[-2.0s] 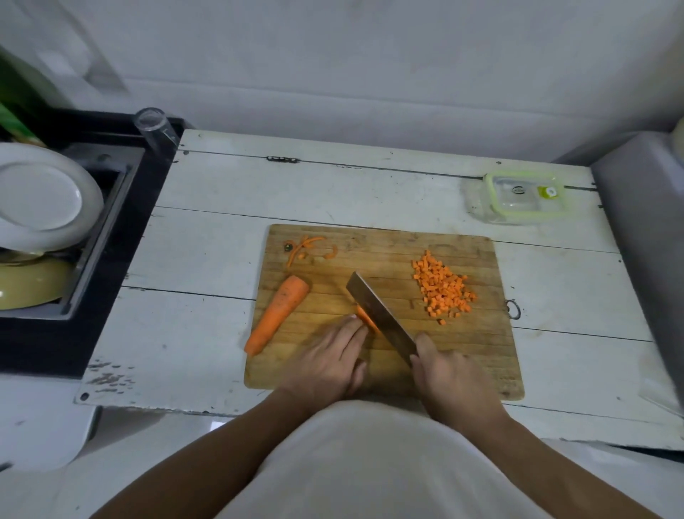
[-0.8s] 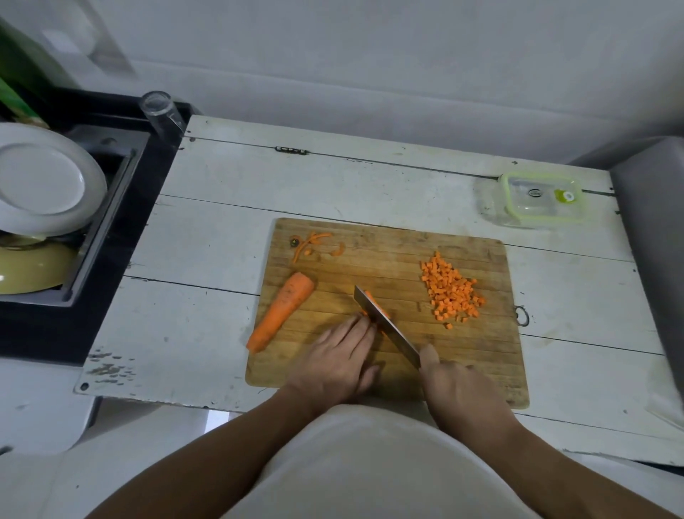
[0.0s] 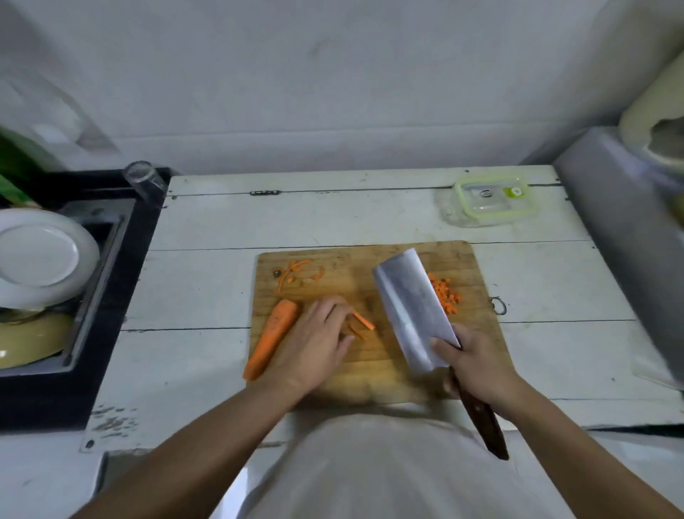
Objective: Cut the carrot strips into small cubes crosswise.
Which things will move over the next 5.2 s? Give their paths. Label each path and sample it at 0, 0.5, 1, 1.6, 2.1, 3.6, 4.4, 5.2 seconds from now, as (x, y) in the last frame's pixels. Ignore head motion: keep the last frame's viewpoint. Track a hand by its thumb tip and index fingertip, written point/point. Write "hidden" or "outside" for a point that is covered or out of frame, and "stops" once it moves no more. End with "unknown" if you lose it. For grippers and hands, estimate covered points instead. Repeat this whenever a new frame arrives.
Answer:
cleaver with wooden handle: (419, 319) (427, 322) (413, 312) (434, 331) (403, 320) (382, 325) (371, 309) (383, 316)
bunch of thin carrot strips: (358, 321) (358, 334) (355, 321) (363, 335) (364, 330) (366, 330) (364, 331) (360, 334)
left hand: (352, 336)/(353, 308) (363, 336)/(357, 331) (362, 305)/(370, 299) (368, 338)/(364, 327) (364, 342)/(364, 321) (360, 336)/(365, 341) (358, 338)/(364, 337) (355, 341)/(362, 328)
right hand: (435, 342)/(437, 349) (440, 339)/(439, 343) (425, 330)/(424, 332) (449, 349)/(454, 356) (423, 348)/(423, 349) (414, 363)/(407, 355) (398, 345)/(393, 343) (401, 346)/(402, 348)

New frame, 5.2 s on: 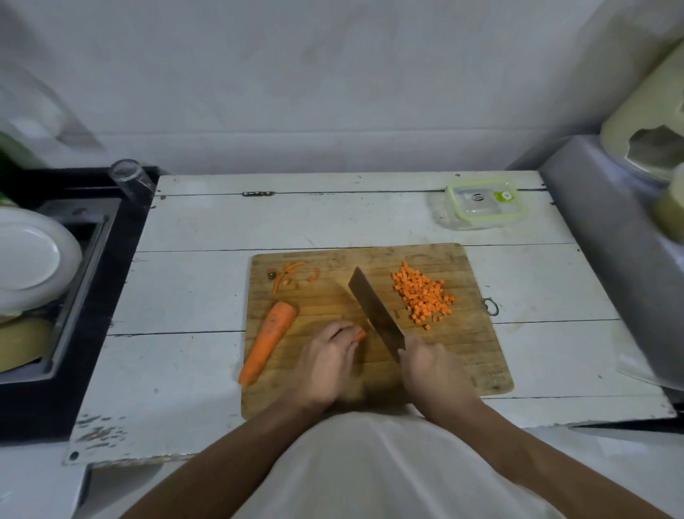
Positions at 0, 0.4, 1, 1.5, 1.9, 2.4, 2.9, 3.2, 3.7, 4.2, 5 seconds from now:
cleaver with wooden handle: (382, 318) (376, 337) (409, 303) (388, 323) (402, 320) (386, 333) (385, 329) (368, 316) (379, 334) (378, 326) (374, 331)
left hand: (352, 343)/(359, 330) (351, 351)/(362, 337) (357, 344)/(359, 334) (360, 340)/(355, 318) (363, 331)/(361, 325) (362, 333)/(361, 332) (361, 333)/(360, 339) (360, 332)/(359, 340) (352, 336)/(356, 341) stops
right hand: (400, 347)/(401, 349) (404, 369)/(401, 363) (425, 325)/(429, 325) (407, 352)/(412, 353) (418, 345)/(421, 346) (413, 374)/(408, 358) (407, 359)/(408, 358) (394, 345)/(393, 345) (405, 368)/(404, 358) (398, 354)/(401, 356) (395, 358)/(397, 357)

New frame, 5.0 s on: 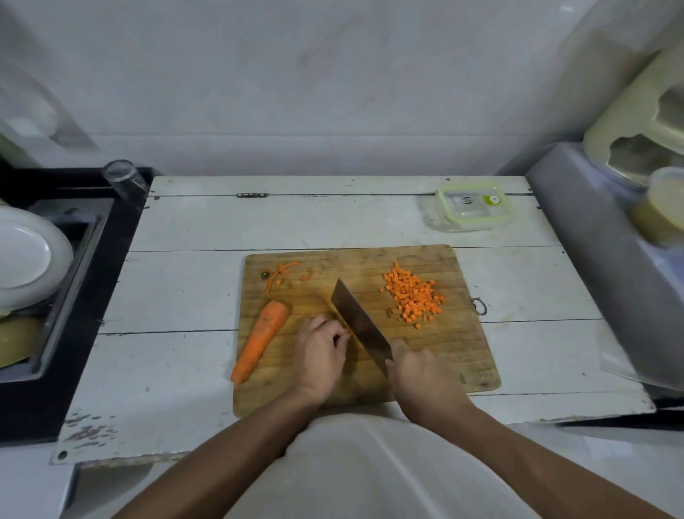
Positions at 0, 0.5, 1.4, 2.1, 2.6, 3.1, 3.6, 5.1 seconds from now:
cleaver with wooden handle: (366, 329) (361, 331) (347, 329) (426, 311) (447, 319) (450, 327) (413, 308) (303, 340)
thick carrot piece: (261, 339) (261, 339) (261, 339) (261, 339) (261, 339) (261, 339) (268, 331) (307, 342)
left hand: (347, 334)/(348, 341) (343, 337)/(345, 340) (309, 334)/(314, 331) (296, 304)/(311, 295) (401, 302)/(417, 302) (404, 287)/(424, 281) (258, 347)/(242, 338) (292, 380)/(286, 368)
right hand: (385, 355)/(388, 354) (394, 365)/(388, 356) (369, 356)/(372, 356) (472, 340)/(451, 324) (480, 338)/(470, 323) (500, 346)/(490, 330) (442, 334)/(442, 336) (356, 376)/(340, 363)

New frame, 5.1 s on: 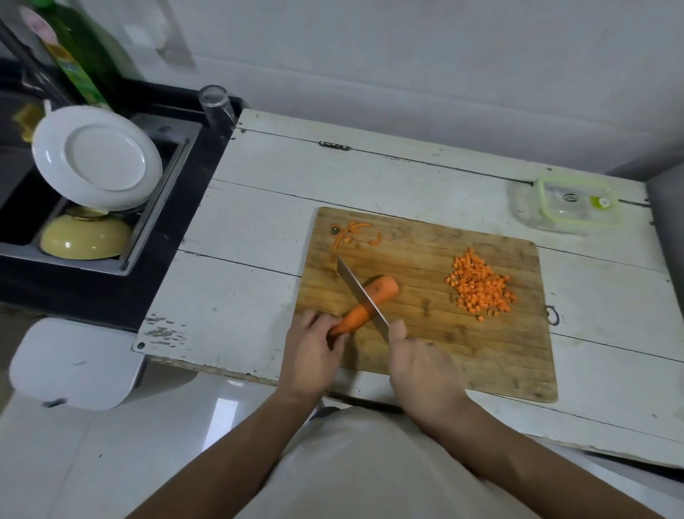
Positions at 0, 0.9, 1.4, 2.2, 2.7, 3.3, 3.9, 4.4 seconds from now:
cleaver with wooden handle: (367, 303) (502, 294) (500, 315) (480, 320) (442, 337) (441, 334) (451, 337) (428, 323)
thick carrot piece: (366, 305) (382, 293) (344, 279) (331, 290) stops
narrow carrot section: hidden (428, 327) (430, 332) (427, 335) (422, 335) (422, 334) (418, 334) (414, 332)
left hand: (345, 337)/(341, 325) (420, 319)/(416, 326) (348, 286)/(345, 275) (416, 330)/(421, 352) (413, 329)/(420, 342) (412, 331)/(417, 340) (411, 330)/(416, 342) (411, 330)/(411, 339)
right hand: (412, 351)/(398, 334) (511, 329)/(508, 323) (513, 350)/(521, 361) (502, 354)/(499, 352) (492, 378)/(481, 366) (510, 398)/(499, 375) (509, 368)/(487, 356) (477, 357)/(459, 338)

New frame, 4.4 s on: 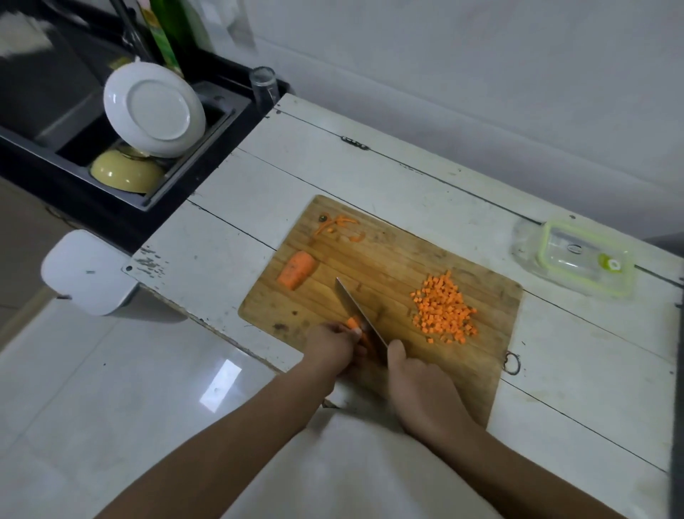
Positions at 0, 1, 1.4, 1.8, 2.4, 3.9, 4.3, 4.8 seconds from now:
cleaver with wooden handle: (366, 324) (435, 329) (451, 334) (440, 332) (439, 340) (416, 333) (391, 338) (391, 342)
narrow carrot section: (358, 332) (362, 324) (365, 330) (361, 345) (377, 348) (379, 337) (376, 333) (375, 333)
left hand: (356, 329)/(356, 339) (338, 316)/(320, 288) (363, 329)/(372, 316) (357, 344)/(363, 338) (369, 339)/(383, 341) (370, 333)/(375, 343) (373, 341)/(381, 347) (372, 337)/(381, 347)
right hand: (399, 371)/(391, 349) (443, 359)/(441, 357) (458, 369)/(452, 362) (448, 367)/(445, 366) (447, 373)/(441, 370) (428, 375)/(427, 372) (420, 386)/(415, 380) (432, 395)/(420, 381)

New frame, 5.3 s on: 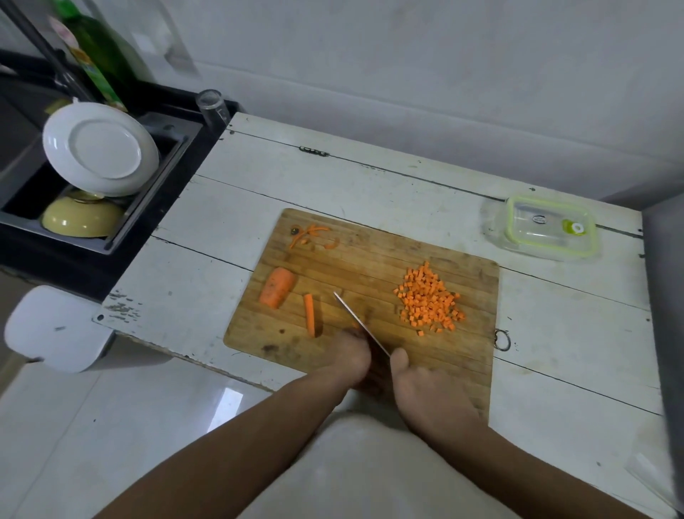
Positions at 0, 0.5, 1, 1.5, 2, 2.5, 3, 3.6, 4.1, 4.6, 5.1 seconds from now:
cleaver with wooden handle: (367, 329) (390, 327) (452, 324) (447, 333) (456, 338) (439, 349) (429, 358) (419, 348) (403, 358) (403, 356) (382, 331)
narrow carrot section: (367, 339) (368, 341) (376, 350) (381, 354) (387, 359) (393, 363) (394, 361) (392, 357) (389, 355) hidden hidden
flat carrot slice: hidden (372, 333) (377, 342) (361, 304) (367, 307) (355, 316) (338, 295) stops
left hand: (363, 336)/(380, 353) (362, 336)/(375, 361) (367, 345)/(383, 327) (357, 308)/(360, 301) (368, 305)/(366, 303) (381, 338)/(383, 351) (361, 313)/(357, 315) (392, 360)/(392, 373) (391, 355)/(394, 370) (391, 356)/(386, 361) (377, 352)/(385, 354)
right hand: (406, 371)/(399, 356) (413, 358)/(415, 357) (466, 351)/(458, 348) (461, 365)/(464, 364) (469, 371)/(465, 372) (453, 384)/(446, 378) (448, 393)/(446, 399) (442, 385)/(443, 374) (445, 424)/(432, 396) (446, 428)/(433, 390) (426, 424)/(420, 382)

